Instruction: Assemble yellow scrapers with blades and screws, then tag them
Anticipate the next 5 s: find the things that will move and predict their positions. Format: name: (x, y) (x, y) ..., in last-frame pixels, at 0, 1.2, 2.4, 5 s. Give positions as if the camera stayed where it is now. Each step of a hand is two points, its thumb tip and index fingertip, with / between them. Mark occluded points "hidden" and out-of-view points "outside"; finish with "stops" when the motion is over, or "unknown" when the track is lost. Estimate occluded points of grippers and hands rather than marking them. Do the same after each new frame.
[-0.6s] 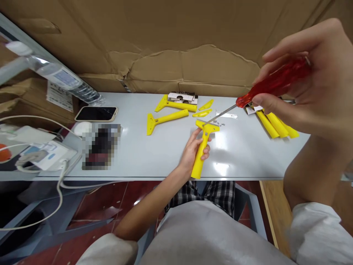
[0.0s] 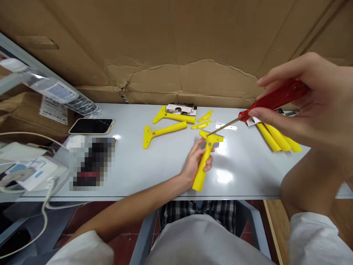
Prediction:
red-handled screwdriver: (265, 105) (258, 105) (256, 105) (260, 107)
right hand: (253, 112)/(261, 88) (254, 122)/(248, 87) (247, 117)/(251, 88) (254, 122)/(254, 86)

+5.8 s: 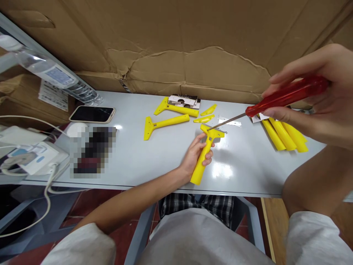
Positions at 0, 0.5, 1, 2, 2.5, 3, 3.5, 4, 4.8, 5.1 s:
red-handled screwdriver: (271, 102) (272, 102) (271, 101) (272, 101) (276, 111) (266, 144) (249, 134) (245, 134) (242, 140) (242, 140)
yellow scraper: (205, 153) (205, 153) (205, 153) (205, 154) (198, 147) (198, 155) (199, 149) (203, 150) (210, 151) (210, 151)
left hand: (209, 143)/(206, 135) (209, 143)/(205, 134) (208, 143)/(205, 135) (208, 144)/(206, 136) (201, 136)/(199, 125) (205, 147)/(205, 135) (203, 139)/(204, 137) (209, 137)/(206, 135) (189, 156)/(188, 142) (193, 159)/(191, 141)
right hand: (267, 116)/(272, 80) (266, 117)/(273, 82) (264, 119)/(274, 87) (258, 114)/(274, 91) (271, 123)/(279, 106) (274, 153)/(268, 145) (255, 142)/(253, 134) (251, 143)/(250, 135) (233, 156)/(232, 141) (219, 158)/(222, 140)

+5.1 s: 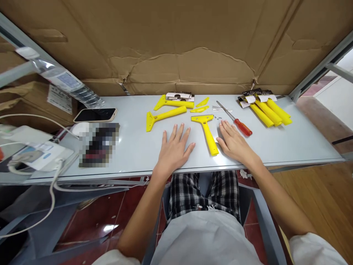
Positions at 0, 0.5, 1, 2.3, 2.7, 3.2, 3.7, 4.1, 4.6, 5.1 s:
black and white cardboard tag: (180, 96) (180, 96) (180, 96) (180, 96) (180, 96) (180, 96) (182, 92) (184, 89) (202, 111) (206, 132)
left hand: (193, 142)/(190, 128) (190, 143)/(188, 130) (187, 142)/(188, 130) (188, 142)/(188, 130) (185, 132)/(187, 130) (172, 96)/(173, 87) unknown
right hand: (217, 138)/(217, 124) (216, 139)/(220, 126) (216, 140)/(220, 126) (216, 140)/(219, 127) (216, 139)/(219, 127) (212, 122)/(216, 120) (215, 117)/(213, 113) (214, 112)/(212, 106) (207, 111)/(206, 105) (210, 124)/(207, 124)

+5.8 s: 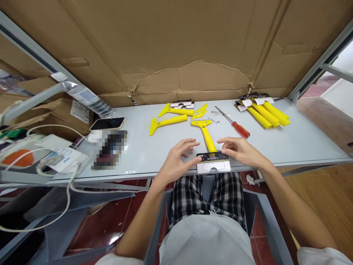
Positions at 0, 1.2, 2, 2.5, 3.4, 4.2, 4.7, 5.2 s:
yellow scraper: (207, 137) (206, 136) (206, 136) (205, 136) (207, 143) (209, 149) (210, 145) (211, 142)
black and white cardboard tag: (213, 162) (216, 159) (214, 154) (212, 153) (208, 149) (207, 139) (206, 134) (205, 131)
left hand: (201, 156)/(201, 145) (205, 138)/(214, 140) (201, 129)/(204, 119) (198, 130)/(203, 126) (198, 132)/(203, 129) (210, 150)/(215, 145) (203, 141)/(210, 140) (203, 138)/(208, 135)
right hand: (220, 151)/(215, 145) (222, 146)/(219, 146) (221, 141)/(217, 143) (220, 141)/(215, 142) (223, 139)/(214, 138) (210, 154)/(213, 148) (212, 157)/(209, 148) (213, 155)/(210, 148)

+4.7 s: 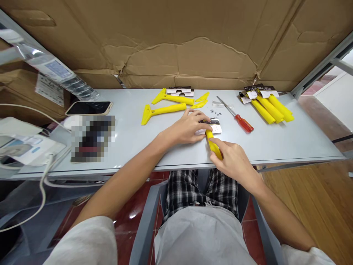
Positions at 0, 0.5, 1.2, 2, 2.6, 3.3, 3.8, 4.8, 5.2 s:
yellow scraper: (211, 138) (212, 136) (212, 132) (213, 130) (212, 128) (210, 133) (209, 136) stops
black and white cardboard tag: (208, 127) (208, 123) (208, 120) (208, 114) (205, 111) (205, 117) stops
left hand: (204, 134)/(211, 133) (204, 130)/(209, 128) (199, 127)/(207, 123) (202, 125)/(204, 112) (199, 120)/(199, 106) (199, 123)/(207, 119) (200, 123)/(207, 117) (188, 139)/(190, 125) (188, 140)/(190, 126)
right hand: (213, 151)/(210, 142) (215, 149)/(211, 142) (217, 144)/(210, 137) (218, 139)/(212, 130) (219, 138)/(212, 131) (215, 146)/(211, 139) (209, 147)/(213, 137) (217, 137)/(219, 124) (216, 138)/(220, 124)

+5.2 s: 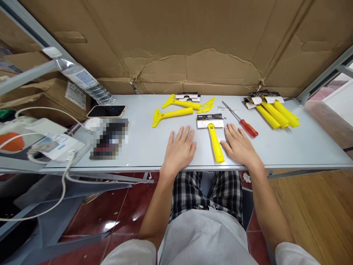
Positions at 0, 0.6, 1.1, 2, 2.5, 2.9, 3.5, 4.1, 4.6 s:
yellow scraper: (214, 138) (214, 138) (214, 138) (214, 138) (214, 138) (214, 138) (214, 138) (216, 144) (258, 168)
black and white cardboard tag: (210, 121) (210, 121) (210, 121) (210, 121) (210, 121) (210, 121) (210, 121) (206, 125) (243, 143)
right hand: (221, 141)/(225, 128) (221, 142)/(225, 128) (221, 142)/(225, 128) (221, 141)/(225, 128) (221, 141)/(225, 128) (221, 141)/(225, 128) (221, 136)/(224, 126) (211, 133)/(211, 130) (249, 155)/(246, 149)

